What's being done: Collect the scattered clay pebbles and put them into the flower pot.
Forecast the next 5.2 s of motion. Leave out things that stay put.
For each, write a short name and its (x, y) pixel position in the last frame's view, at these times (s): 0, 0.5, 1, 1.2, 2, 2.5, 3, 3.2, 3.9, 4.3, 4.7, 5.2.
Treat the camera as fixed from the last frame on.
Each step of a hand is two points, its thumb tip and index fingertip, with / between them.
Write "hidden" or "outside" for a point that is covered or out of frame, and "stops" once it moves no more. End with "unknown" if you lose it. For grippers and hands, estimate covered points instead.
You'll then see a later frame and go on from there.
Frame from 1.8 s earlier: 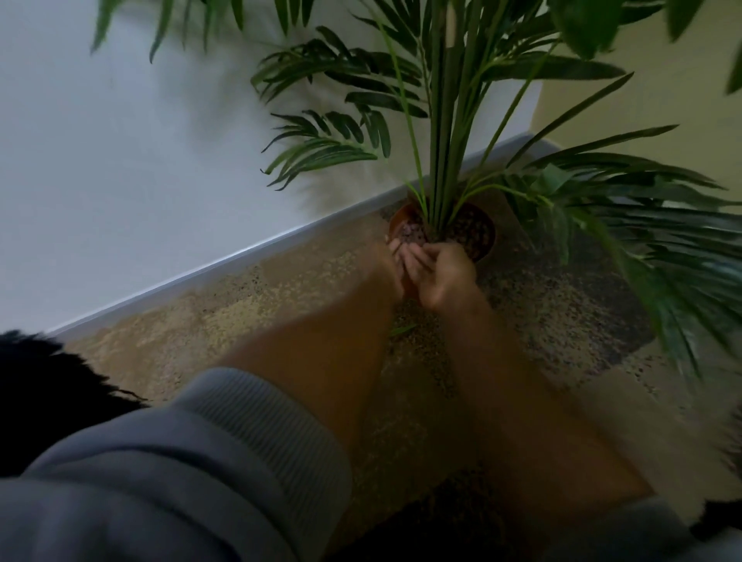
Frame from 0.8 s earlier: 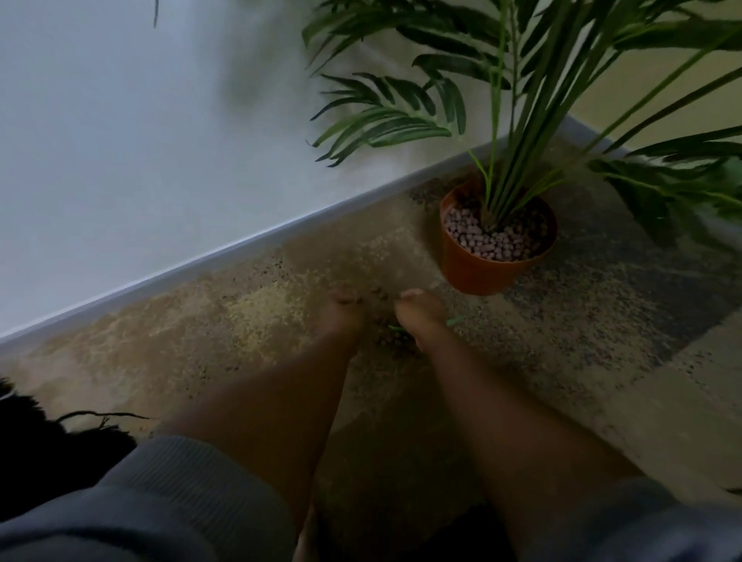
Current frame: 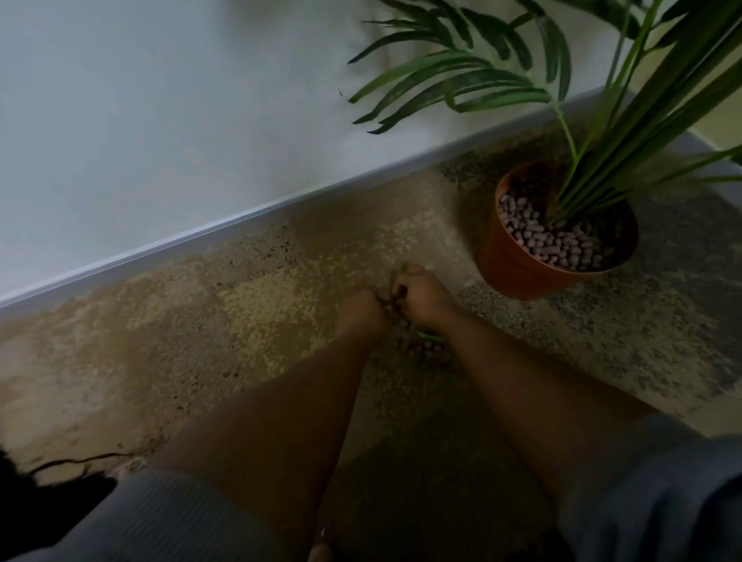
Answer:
handful of clay pebbles: (394, 300) (397, 338) (419, 319) (446, 303) (551, 213) hidden hidden hidden hidden hidden hidden hidden
handful of clay pebbles: (417, 346) (417, 346) (417, 346) (417, 346) (417, 346) (417, 346) (426, 352) (426, 356) (414, 362) (409, 365) (410, 365) (436, 314)
left hand: (385, 307)/(389, 299) (382, 359)/(379, 351) (378, 335)/(381, 332) (387, 308)/(402, 302) (520, 195)/(544, 201) (422, 285)/(430, 289) (420, 361)/(414, 352) (424, 363)/(423, 363) (410, 371)/(410, 366) (406, 372)/(403, 369) (408, 376)/(407, 370) (410, 301)/(422, 304)
right hand: (400, 304)/(396, 300) (410, 327)/(402, 324) (413, 309)/(410, 298) (453, 291)/(443, 282) (589, 219)/(561, 208) (477, 306)/(471, 293) (430, 357)/(433, 361) (425, 373)/(432, 354) (416, 379)/(415, 353) (415, 381)/(411, 356) (415, 376)/(412, 353) (475, 319)/(471, 308)

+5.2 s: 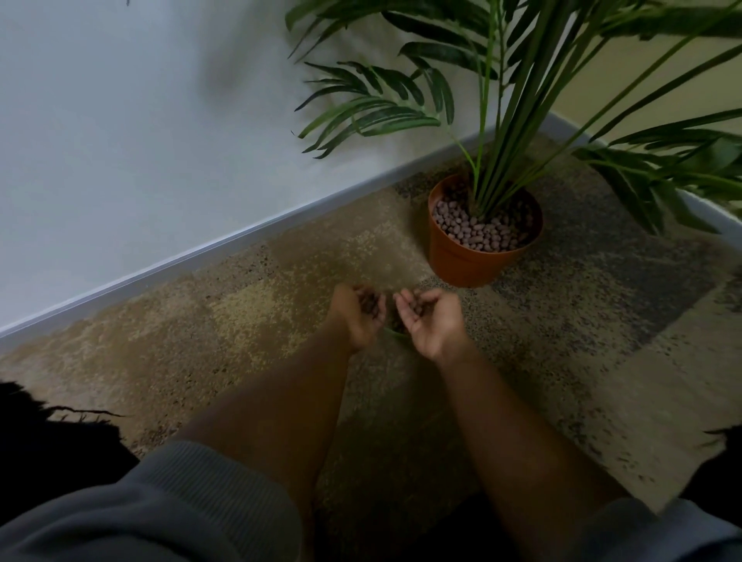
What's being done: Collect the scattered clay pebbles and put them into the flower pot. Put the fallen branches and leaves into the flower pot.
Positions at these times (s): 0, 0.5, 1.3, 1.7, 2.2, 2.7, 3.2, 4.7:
narrow green leaf: (398, 334) (398, 334) (398, 334) (398, 334) (410, 302) (424, 266) (454, 203) (471, 215)
handful of clay pebbles: (394, 305) (450, 226) hidden hidden hidden hidden hidden hidden
left hand: (365, 290)/(372, 290) (408, 202)/(425, 201) (402, 200)/(418, 196) unknown
right hand: (417, 298)/(412, 289) (473, 223)/(476, 217) (458, 230)/(443, 222) (430, 310)/(420, 312) unknown

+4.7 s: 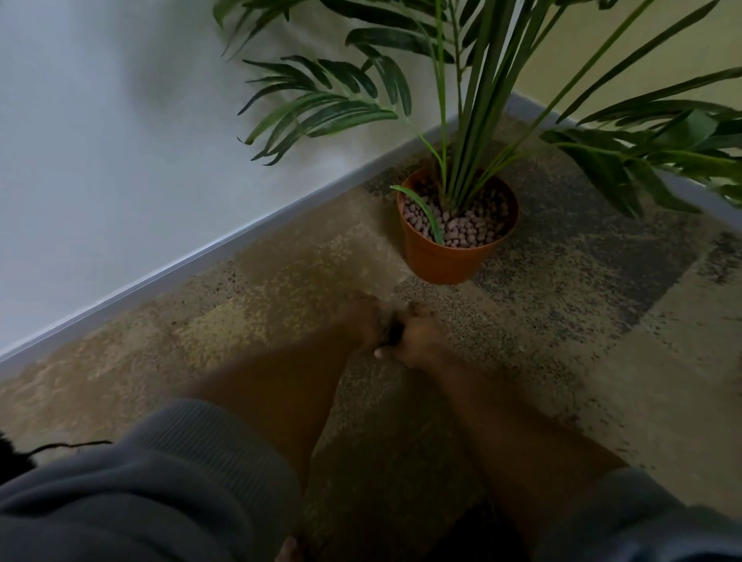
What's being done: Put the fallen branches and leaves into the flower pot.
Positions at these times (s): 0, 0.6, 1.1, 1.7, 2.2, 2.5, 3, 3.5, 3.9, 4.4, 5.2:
handful of clay pebbles: (392, 331) (392, 334) (415, 337) (420, 318) (482, 224) (465, 220) hidden hidden hidden hidden hidden
handful of clay pebbles: hidden hidden hidden hidden (390, 337) (390, 337) (390, 337) (403, 358) (399, 357) (394, 345) (393, 339)
left hand: (377, 329)/(379, 308) (379, 340)/(380, 327) (376, 328)/(380, 338) (369, 299)/(380, 300) (400, 199)/(416, 197) (415, 184)/(430, 196) (371, 248)/(385, 244) (391, 338)/(384, 319) (394, 344)/(390, 332) (386, 344)/(387, 340) (388, 321)/(399, 325)
right hand: (376, 354)/(396, 317) (385, 348)/(390, 344) (411, 329)/(414, 321) (410, 303)/(403, 299) (499, 212)/(486, 209) (505, 212)/(494, 213) (432, 261)/(425, 256) (407, 378)/(414, 370) (408, 375)/(393, 343) (398, 344)/(394, 338) (394, 336)/(390, 328)

